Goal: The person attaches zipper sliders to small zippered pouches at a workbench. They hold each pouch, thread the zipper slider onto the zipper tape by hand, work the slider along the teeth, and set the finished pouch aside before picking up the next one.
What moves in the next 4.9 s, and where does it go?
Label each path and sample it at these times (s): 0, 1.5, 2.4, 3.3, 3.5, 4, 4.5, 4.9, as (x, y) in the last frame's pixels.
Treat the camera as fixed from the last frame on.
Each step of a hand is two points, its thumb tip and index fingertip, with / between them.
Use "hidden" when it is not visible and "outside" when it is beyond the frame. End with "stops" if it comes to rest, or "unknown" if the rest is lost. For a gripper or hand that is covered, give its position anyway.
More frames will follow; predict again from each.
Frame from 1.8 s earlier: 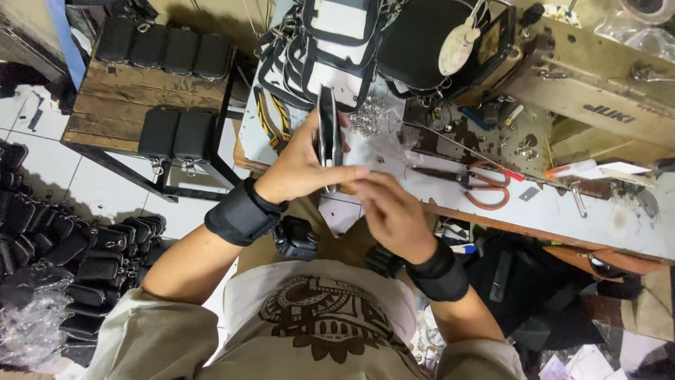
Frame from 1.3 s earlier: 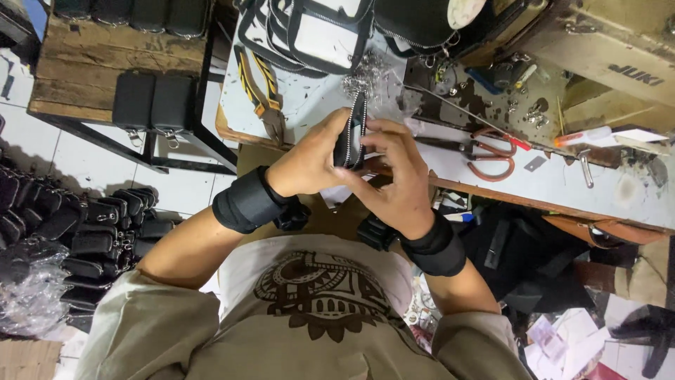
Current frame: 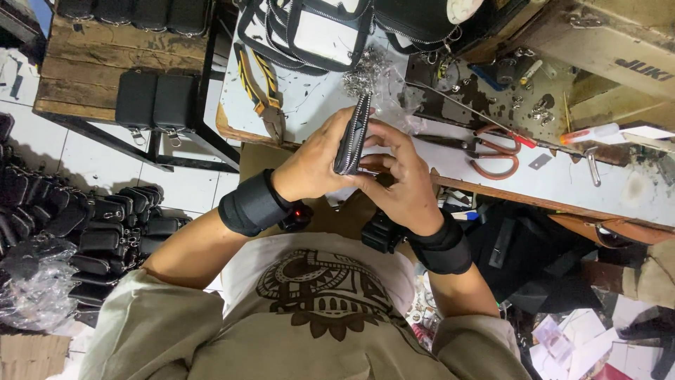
black zippered pouch: (352, 135) (340, 120) (365, 152) (352, 154) (348, 153) (350, 164) (357, 161) (358, 165)
left hand: (373, 184)/(367, 108) (370, 158)/(356, 96) (381, 202)/(383, 118) (376, 137)/(378, 118) (379, 141)/(380, 118) (384, 141)/(380, 128) (392, 143)/(391, 131) (393, 143)/(392, 135)
right hand: (351, 177)/(377, 122) (378, 136)/(382, 143) (388, 130)/(390, 125) (396, 129)/(392, 124) (393, 134)/(393, 128) (400, 139)/(400, 136) (407, 135)/(405, 133) (408, 137)/(406, 135)

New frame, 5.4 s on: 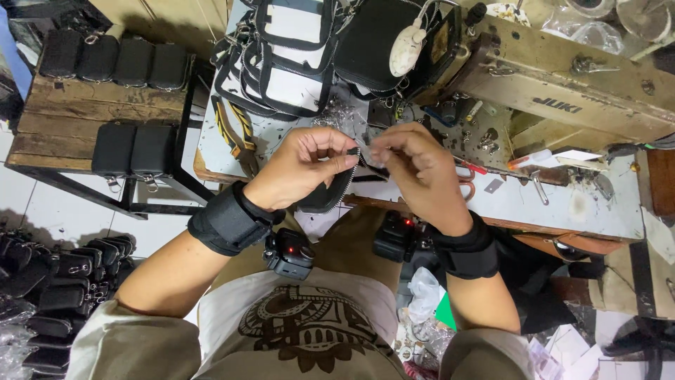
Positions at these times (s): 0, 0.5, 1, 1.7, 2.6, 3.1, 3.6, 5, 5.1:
small metal zipper slider: (364, 151) (365, 142) (354, 149) (348, 149) (345, 153) (344, 155) (341, 158) (337, 165) (336, 165)
left hand: (355, 159)/(357, 149) (352, 162)/(359, 151) (351, 163)/(356, 152) (344, 153)/(348, 148) (339, 151)/(340, 153) (341, 154)/(344, 156) (337, 151)/(341, 158) (338, 152)/(335, 165) (336, 151)/(335, 164)
right hand: (381, 154)/(372, 145) (370, 150)/(369, 136) (359, 151)/(357, 144) (355, 154)/(351, 140) (359, 162)/(350, 152) (358, 159)/(352, 152) (348, 165)/(349, 164) (347, 170)/(343, 174) (342, 172)/(343, 171)

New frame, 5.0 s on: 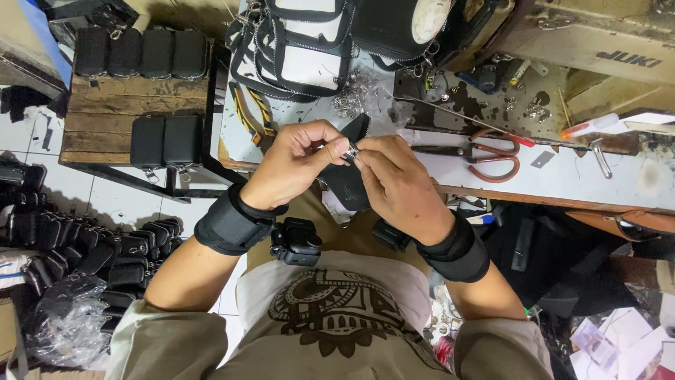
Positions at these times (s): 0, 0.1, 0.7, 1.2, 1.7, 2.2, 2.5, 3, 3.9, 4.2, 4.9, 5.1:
black zippered pouch: (346, 172) (346, 174) (345, 175) (344, 174) (344, 175) (345, 174) (345, 175) (345, 175) (350, 170) (345, 181) (334, 175) (329, 169)
small metal zipper slider: (350, 153) (349, 153) (350, 153) (349, 151) (348, 153) (349, 154) (351, 152) hidden hidden (352, 148) (348, 136) (351, 132)
left hand: (350, 139)/(349, 153) (349, 138)/(349, 152) (350, 143)/(349, 154) (348, 143)/(349, 150) (349, 140)/(354, 148) (348, 141)/(352, 150) (351, 142)/(354, 149) (355, 153)/(353, 151) (361, 149)/(358, 148) (350, 126)/(352, 137) (342, 123)/(342, 133) (349, 118)/(346, 133)
right hand: (360, 159)/(357, 163) (355, 161)/(356, 160) (355, 157)/(353, 159) (354, 157)/(353, 161) (356, 158)/(356, 164) (357, 159)/(354, 161) (356, 158)/(356, 159) (356, 158)/(355, 161) (356, 152)/(359, 158) (354, 156)/(360, 160) (418, 130)/(416, 130) (406, 141)/(405, 135)

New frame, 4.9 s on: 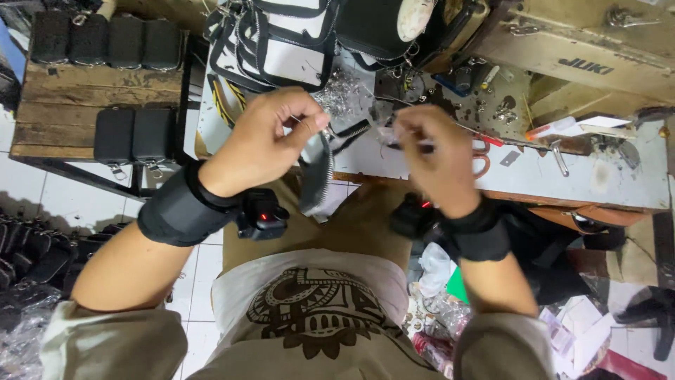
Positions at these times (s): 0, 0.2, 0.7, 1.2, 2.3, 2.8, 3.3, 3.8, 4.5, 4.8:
black zippered pouch: (316, 171) (311, 165) (311, 162) (306, 166) (295, 167) (314, 139) (325, 161) (324, 162) (324, 162) (319, 151)
long red-handled screwdriver: (464, 128) (464, 128) (464, 128) (441, 118) (430, 138) (434, 163) (420, 158) (419, 170) (416, 176) (414, 186)
small metal zipper slider: (329, 132) (332, 128) (332, 123) (329, 125) (323, 134) (326, 182) (328, 170) (326, 176) (324, 184) (320, 197)
left hand: (323, 119)/(324, 129) (330, 115)/(328, 129) (328, 110)/(324, 125) (325, 107)/(324, 120) (322, 116)/(323, 125) (320, 93)/(310, 110) (332, 157)/(337, 114) (335, 167)/(339, 112) (336, 167)/(337, 107) (330, 156)/(321, 96)
right hand: (396, 127)/(394, 127) (386, 137)/(384, 131) (402, 122)/(403, 111) (436, 116)/(438, 124) (421, 129)/(398, 132) (331, 179)/(373, 180) (330, 165)/(374, 171) (330, 179)/(371, 184) (329, 186)/(368, 188) (321, 201)/(361, 201)

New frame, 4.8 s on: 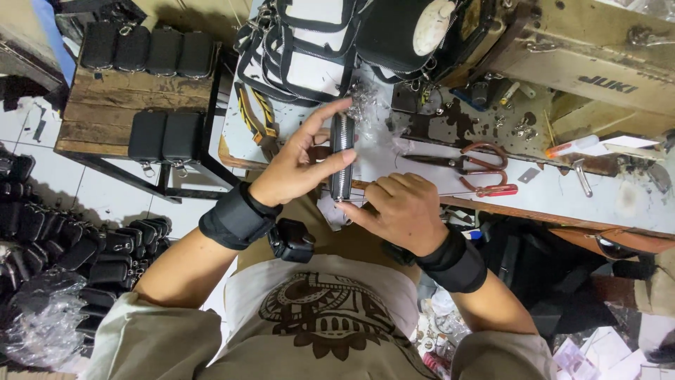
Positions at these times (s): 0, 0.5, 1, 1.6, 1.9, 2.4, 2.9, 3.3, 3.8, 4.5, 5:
black zippered pouch: (342, 156) (337, 158) (335, 163) (337, 165) (343, 166) (347, 173) (346, 188) (330, 190) (330, 186) (332, 177) (331, 184)
long red-handled screwdriver: (435, 196) (429, 197) (416, 203) (419, 201) (418, 195) (430, 178) (437, 177) (437, 178) (449, 167) (468, 169) (464, 165)
small metal zipper slider: (340, 202) (338, 203) (334, 210) (336, 208) (345, 194) (356, 174) (357, 169) (353, 170) (357, 156) (363, 158) (361, 161)
left hand: (352, 162)/(347, 103) (353, 189)/(345, 108) (348, 193)/(344, 110) (345, 178)/(345, 117) (347, 205)/(351, 129) (359, 216)/(344, 118) (347, 235)/(351, 139) (355, 152)/(356, 159) (355, 143)/(355, 152) (357, 135)/(352, 150) (369, 145)/(365, 154)
right hand: (341, 205)/(380, 208) (343, 208)/(376, 206) (336, 215)/(369, 213) (340, 213)/(376, 213) (345, 197)/(378, 201) (356, 175)/(392, 184) (354, 172)/(393, 183) (353, 174)/(396, 189) (358, 161)/(402, 177) (367, 162)/(405, 173) (367, 159)/(406, 171)

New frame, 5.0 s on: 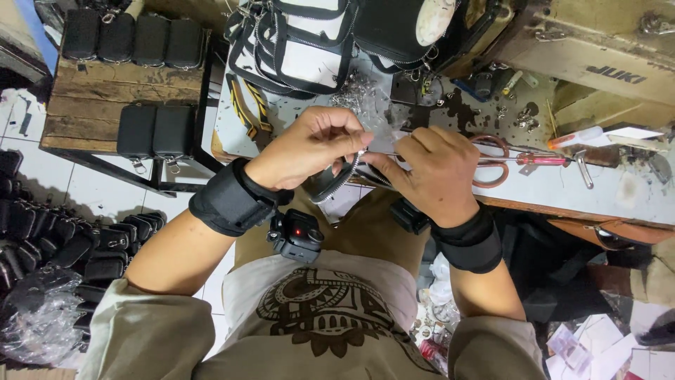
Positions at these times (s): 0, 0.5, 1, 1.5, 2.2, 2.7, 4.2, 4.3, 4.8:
black zippered pouch: (330, 177) (329, 173) (350, 162) (355, 154) (355, 156) (350, 154) (342, 155) (343, 155) (327, 160)
long red-handled screwdriver: (467, 157) (469, 166) (409, 172) (405, 170) (404, 169) (395, 169) (386, 171) stops
small metal zipper slider: (361, 153) (360, 145) (360, 136) (357, 137) (356, 141) (352, 141) (344, 139) (342, 138) (339, 130)
left hand: (370, 137)/(366, 146) (366, 120)/(356, 138) (352, 114)/(357, 134) (359, 130)/(354, 138) (358, 132)/(358, 143) (352, 132)/(353, 143) (337, 130)/(343, 140) (336, 130)/(341, 140) (330, 119)/(336, 130)
right hand: (368, 152)/(408, 164) (374, 159)/(413, 165) (359, 145)/(367, 153) (356, 142)/(363, 150) (358, 144)/(363, 156) (354, 148)/(362, 159) (347, 148)/(351, 159) (352, 146)/(353, 150) (357, 144)/(353, 146)

